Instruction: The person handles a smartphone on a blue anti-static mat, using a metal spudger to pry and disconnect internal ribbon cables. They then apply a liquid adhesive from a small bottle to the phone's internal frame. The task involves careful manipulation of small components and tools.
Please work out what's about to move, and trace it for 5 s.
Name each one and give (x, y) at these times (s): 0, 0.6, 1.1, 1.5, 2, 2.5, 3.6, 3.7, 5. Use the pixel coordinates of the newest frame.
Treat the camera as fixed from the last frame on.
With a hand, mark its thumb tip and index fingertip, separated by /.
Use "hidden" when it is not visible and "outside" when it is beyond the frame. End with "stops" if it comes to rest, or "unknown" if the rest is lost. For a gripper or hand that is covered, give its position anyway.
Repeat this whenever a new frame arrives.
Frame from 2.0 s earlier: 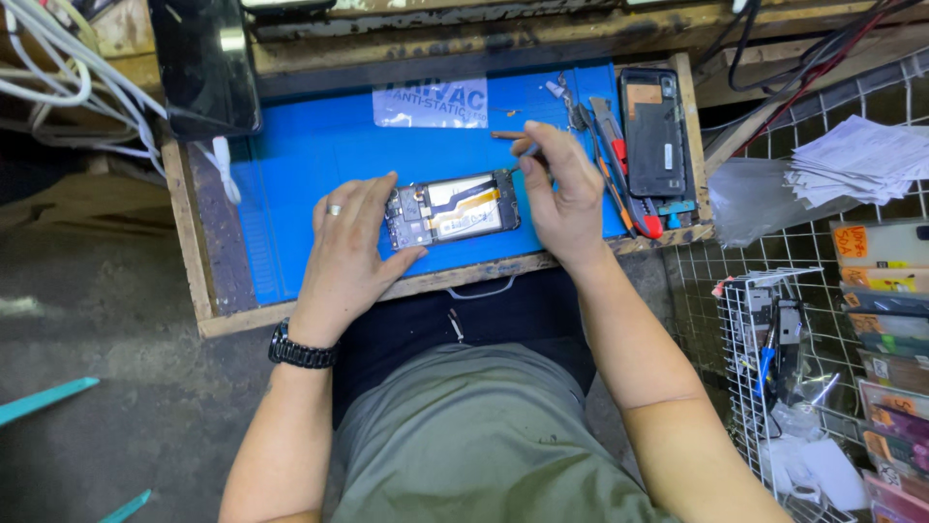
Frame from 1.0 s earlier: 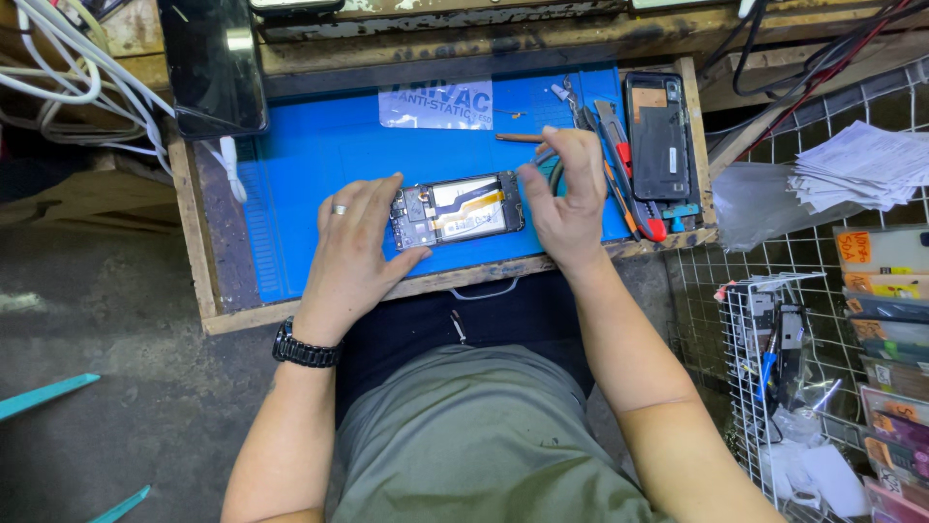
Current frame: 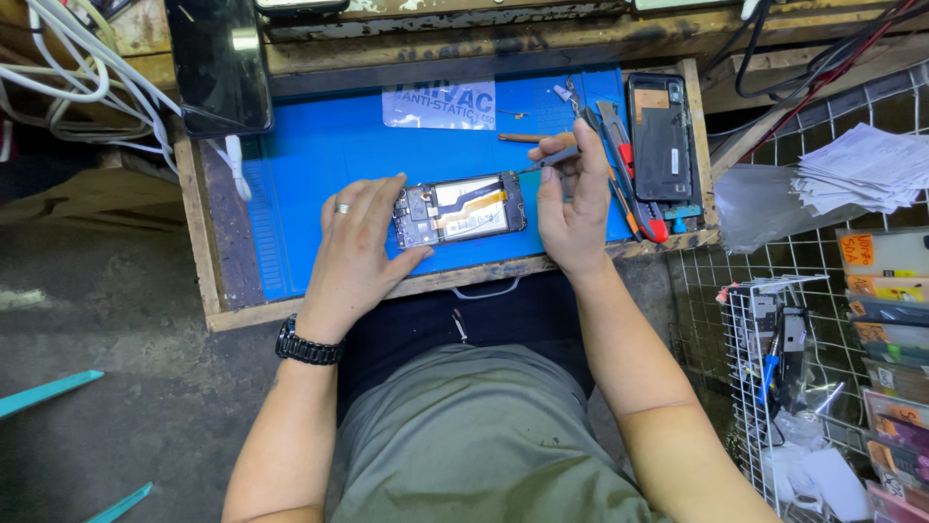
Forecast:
gray precision screwdriver: (553, 158) (556, 160) (549, 174) (576, 163) (571, 203) (581, 207) (575, 189) (559, 199) (516, 204)
small black phone speaker cover: (515, 200) (515, 200) (515, 200) (515, 200) (515, 200) (515, 200) (515, 200) (515, 200) (486, 188)
left hand: (427, 254)/(401, 177) (428, 242)/(412, 190) (491, 205)/(484, 183) (451, 168)/(444, 161) (428, 165)/(424, 147) (503, 233)/(500, 207) (437, 181)/(436, 161) (447, 196)/(445, 174) (462, 237)/(447, 191)
right hand: (543, 173)/(578, 122) (545, 172)/(582, 123) (534, 189)/(579, 141) (558, 177)/(614, 133) (556, 214)/(600, 173) (564, 215)/(617, 177) (561, 195)/(573, 163) (540, 200)/(544, 173) (493, 206)/(513, 167)

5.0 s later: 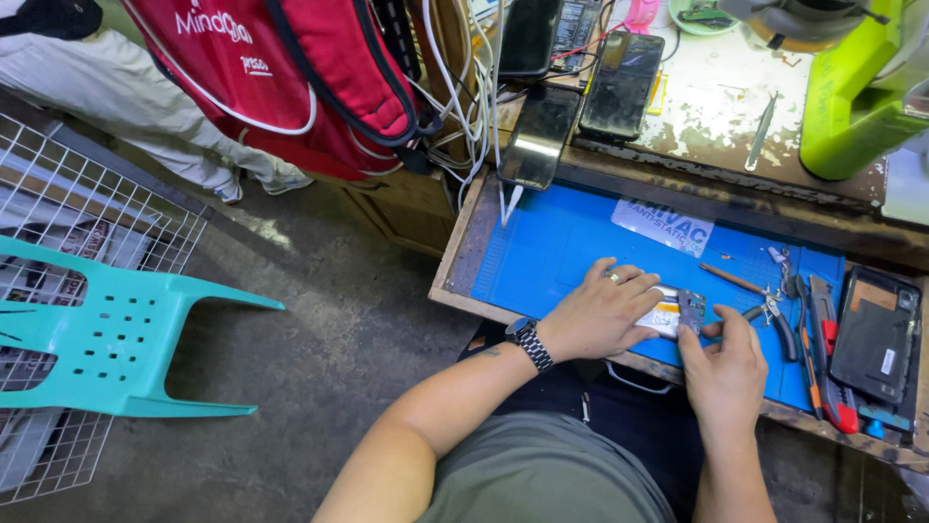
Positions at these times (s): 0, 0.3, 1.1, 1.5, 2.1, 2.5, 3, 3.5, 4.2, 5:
opened smartphone with exposed battery: (652, 309) (654, 309) (660, 310) (655, 314) (650, 310) (673, 324) (695, 314) (681, 322) stops
gray precision screwdriver: (708, 338) (717, 341) (757, 341) (752, 349) (747, 345) (778, 369) (799, 360) (777, 368) (770, 366) (737, 315)
small black phone speaker cover: (688, 312) (700, 315) (746, 317) (740, 333) (737, 328) (770, 350) (804, 339) (782, 345) (779, 345) hidden
left hand: (653, 338)/(658, 298) (654, 338)/(659, 297) (655, 337)/(662, 297) (653, 338)/(658, 301) (643, 331)/(652, 295) (662, 350)/(677, 311) (691, 342)/(705, 305) (680, 352)/(692, 307) (679, 354)/(692, 302) (684, 352)/(698, 285)
right hand: (686, 330)/(718, 309) (696, 332)/(725, 310) (740, 334)/(757, 320) (739, 341)/(759, 321) (739, 338)/(755, 321) (764, 360)/(787, 338) (783, 353)/(807, 327) (765, 365)/(790, 341) (760, 365)/(780, 340) (718, 334)/(707, 308)

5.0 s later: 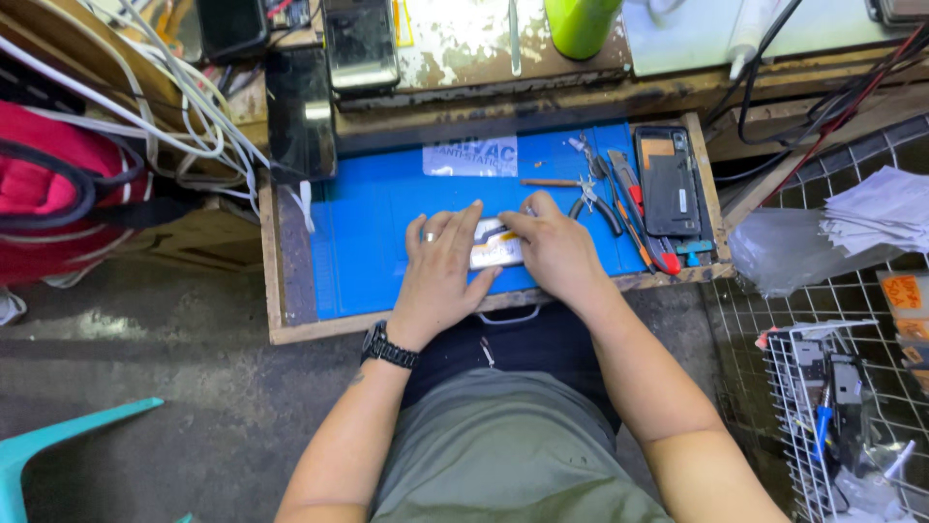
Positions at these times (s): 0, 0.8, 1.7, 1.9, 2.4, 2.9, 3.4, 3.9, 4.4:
gray precision screwdriver: (528, 211) (515, 209) (494, 213) (510, 213) (542, 207) (510, 215) (476, 205) (360, 201) (529, 207)
left hand: (496, 271)/(476, 205) (447, 247)/(450, 207) (448, 249)/(447, 207) (448, 248)/(448, 209) (491, 258)/(473, 227) (492, 260)/(474, 228) (482, 261)/(466, 222) (457, 257)/(442, 220) (476, 252)/(465, 228)
right hand: (521, 236)/(503, 217) (510, 230)/(495, 221) (492, 238)/(469, 225) (508, 236)/(485, 223) (531, 226)/(516, 215) (507, 240)/(488, 222) (462, 237)/(432, 186) (358, 253)/(270, 151) (514, 212)/(510, 190)

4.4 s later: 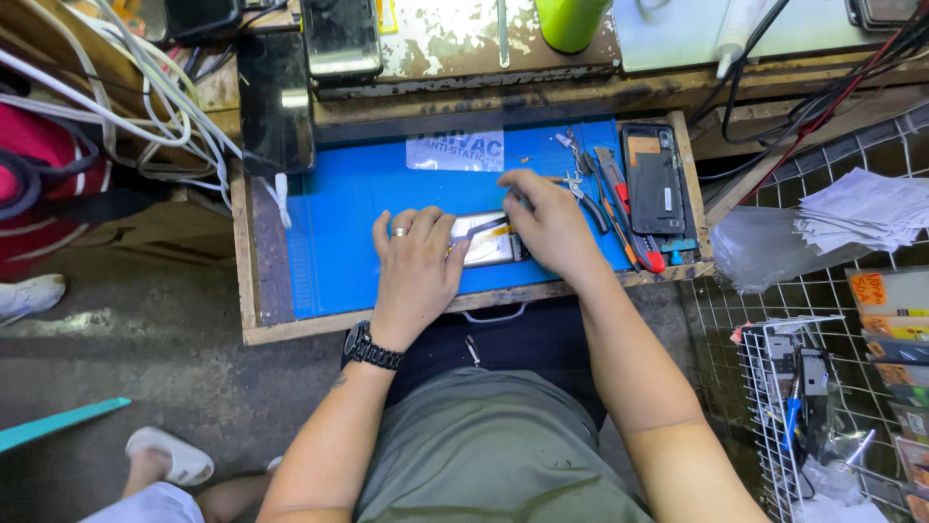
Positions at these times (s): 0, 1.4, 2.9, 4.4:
opened smartphone with exposed battery: (473, 240) (456, 247) (452, 247) (475, 242)
left hand: (466, 244)/(454, 219) (431, 239)/(421, 194) (429, 240)/(419, 194) (453, 240)/(441, 204)
right hand: (505, 203)/(501, 180) (457, 229)/(448, 219) (457, 229)/(446, 220) (524, 206)/(521, 199)

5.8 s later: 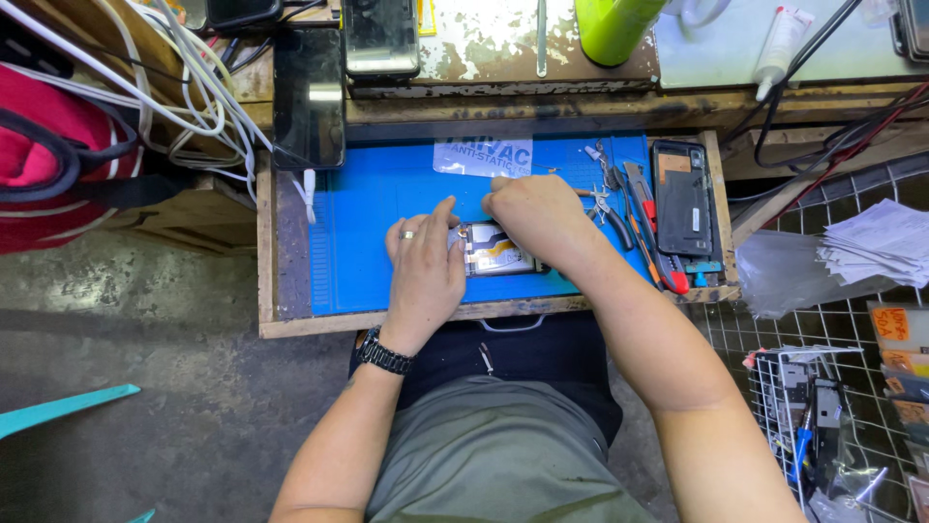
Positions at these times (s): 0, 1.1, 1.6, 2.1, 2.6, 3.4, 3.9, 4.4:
gray precision screwdriver: hidden hidden (605, 239) (611, 240) (592, 241) (556, 250) (574, 251) (575, 250)
left hand: (456, 247)/(451, 200) (452, 244)/(439, 195) (503, 282)/(483, 218) (500, 282)/(491, 252) (502, 288)/(503, 280) (530, 289)/(529, 283) (534, 295)/(535, 287) (535, 299)/(536, 290)
right hand: (504, 217)/(503, 216) (483, 210)/(481, 200) (602, 234)/(614, 205) (594, 245)/(630, 209) (579, 251)/(597, 217) (553, 257)/(551, 224) (562, 253)/(568, 217) (565, 251)/(570, 217)

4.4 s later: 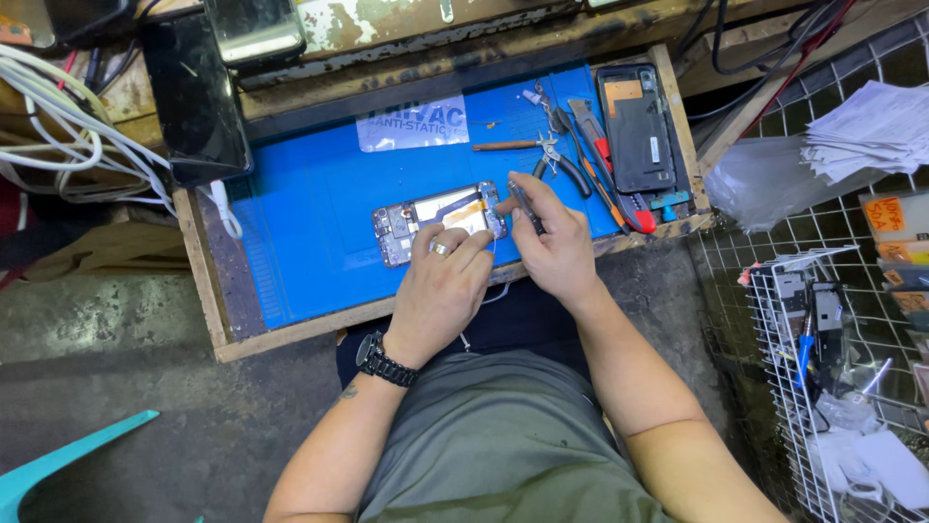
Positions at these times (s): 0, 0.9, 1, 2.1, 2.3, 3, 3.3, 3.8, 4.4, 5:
gray precision screwdriver: (527, 212) (507, 215) (506, 215) (495, 232) (495, 233) (491, 250) (483, 264) (468, 278) (486, 264) (544, 175)
thin white antenna cable: hidden hidden hidden hidden hidden hidden (465, 247) (448, 252) (454, 258) (452, 266)
left hand: (489, 275)/(487, 266) (483, 266)/(481, 256) (481, 270)/(480, 258) (461, 259)/(470, 245) (458, 262)/(471, 241) (462, 251)/(461, 245) (447, 257)/(456, 245) (411, 268)/(424, 253) (417, 270)/(426, 256) (413, 262)/(392, 211)
right hand: (517, 214)/(516, 176) (506, 225)/(497, 181) (505, 225)/(495, 185) (489, 242)/(479, 212) (493, 243)/(483, 214) (508, 255)/(484, 229) (507, 266)/(476, 241) (502, 285)/(465, 251) (514, 272)/(486, 238) (523, 186)/(533, 151)

